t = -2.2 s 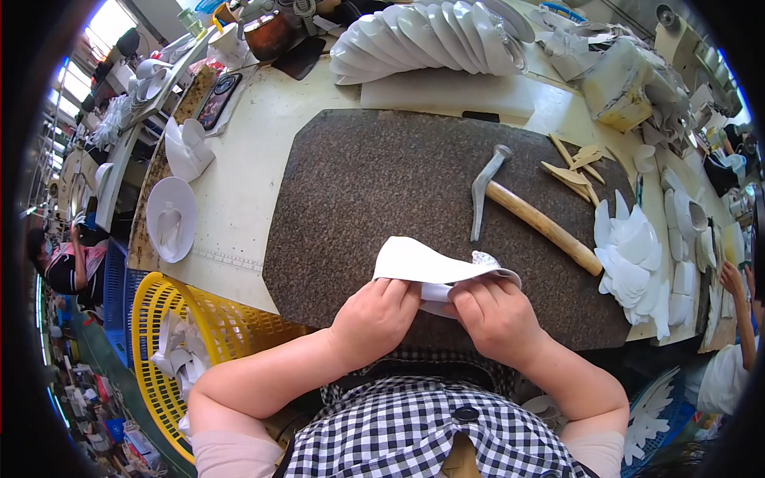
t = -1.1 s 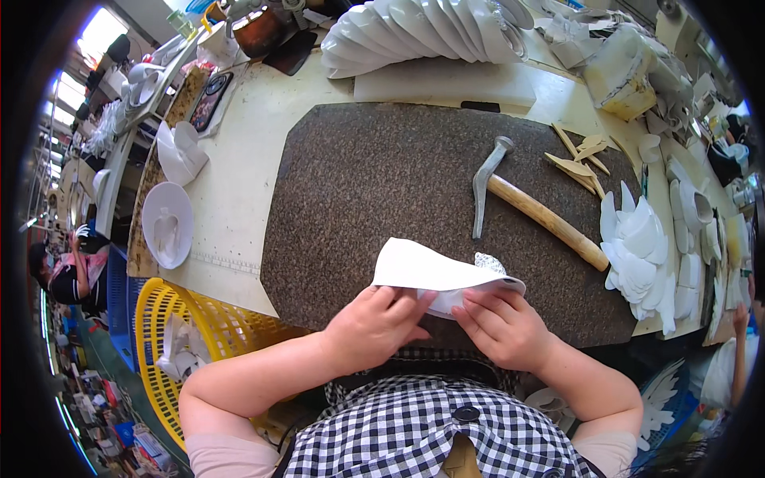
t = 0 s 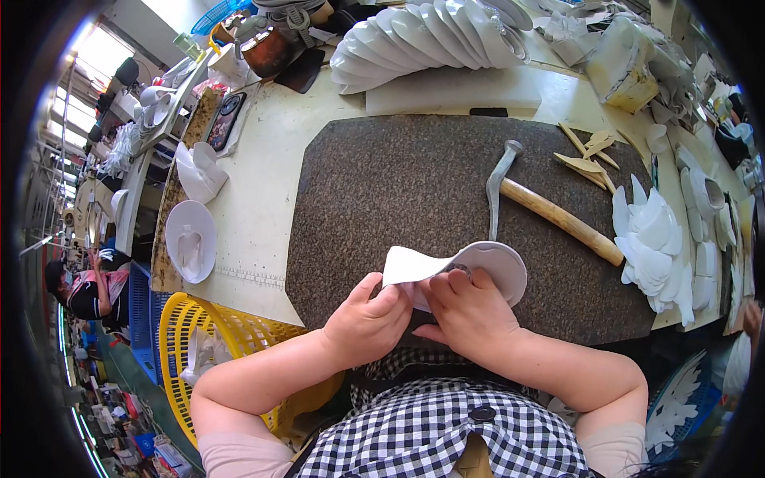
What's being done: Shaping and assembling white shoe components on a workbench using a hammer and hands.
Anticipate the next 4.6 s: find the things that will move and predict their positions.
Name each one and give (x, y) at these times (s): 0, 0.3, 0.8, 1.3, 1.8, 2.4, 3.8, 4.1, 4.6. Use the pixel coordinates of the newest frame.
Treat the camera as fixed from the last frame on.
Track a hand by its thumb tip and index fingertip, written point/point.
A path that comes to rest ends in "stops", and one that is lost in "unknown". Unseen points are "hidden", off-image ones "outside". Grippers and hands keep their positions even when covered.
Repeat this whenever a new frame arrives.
white shoe upper with sparkly ornament: (452, 268) (451, 273) (457, 263) (420, 259) (414, 256) (413, 245) (410, 228) (418, 229) (436, 235)
left hand: (392, 320)/(406, 293) (396, 318)/(405, 292) (411, 324)/(409, 306) (411, 302)/(418, 276) (423, 298)/(424, 279) (414, 279)/(407, 266) (412, 264)/(412, 258) (412, 268)/(410, 262) (426, 272)/(421, 268)
right hand: (429, 330)/(428, 284) (449, 330)/(447, 294) (446, 313)/(433, 288) (459, 316)/(454, 300) (443, 264)/(429, 252) (434, 277)/(434, 258) (439, 268)/(435, 251) (442, 262)/(439, 257) (453, 309)/(441, 279)

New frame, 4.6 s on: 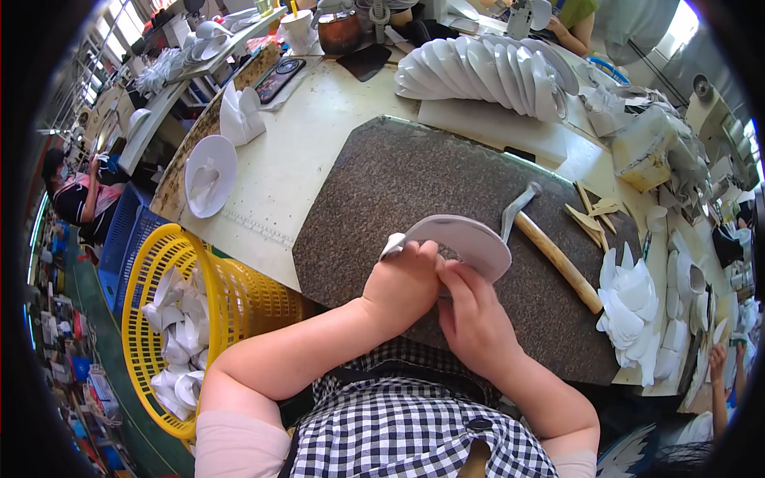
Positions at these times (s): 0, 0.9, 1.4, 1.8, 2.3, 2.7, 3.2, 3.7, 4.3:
white shoe upper with sparkly ornament: (449, 243) (428, 271) (418, 277) (434, 275) (385, 191) (397, 203) (398, 208) (408, 192) (363, 242)
wooden-handled hammer: (545, 246) (545, 246) (545, 246) (545, 246) (543, 245) (499, 269) (452, 257) (459, 254) (446, 277)
left hand: (428, 274)/(425, 270) (380, 317)/(400, 311) (372, 310)/(396, 283) (442, 323)/(436, 282) (363, 199)/(371, 203) (370, 201)/(368, 210) (371, 211)/(370, 218) (403, 171)/(393, 177) (328, 252)/(331, 249)
right hand: (448, 312)/(449, 279) (430, 312)/(427, 281) (430, 324)/(426, 300) (481, 341)/(476, 336) (540, 263)/(544, 237) (491, 274)/(495, 253) (447, 274)/(460, 266) (452, 264)/(466, 257) (441, 288)/(455, 283)

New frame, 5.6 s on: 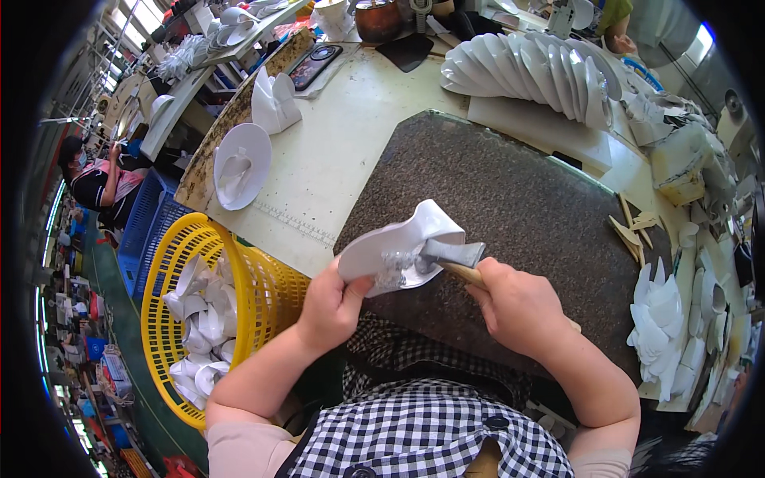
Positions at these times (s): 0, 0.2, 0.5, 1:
white shoe upper with sparkly ornament: (400, 251) (430, 224) (467, 188) (474, 191)
wooden-handled hammer: (478, 277) (496, 272) (512, 246) (518, 236)
left hand: (371, 276)/(376, 258) (395, 231)/(394, 217) (456, 150)/(452, 138) (472, 144)/(475, 130)
right hand: (476, 289)/(489, 285) (491, 281)/(505, 277) (505, 255)/(519, 252) (514, 245)/(527, 243)

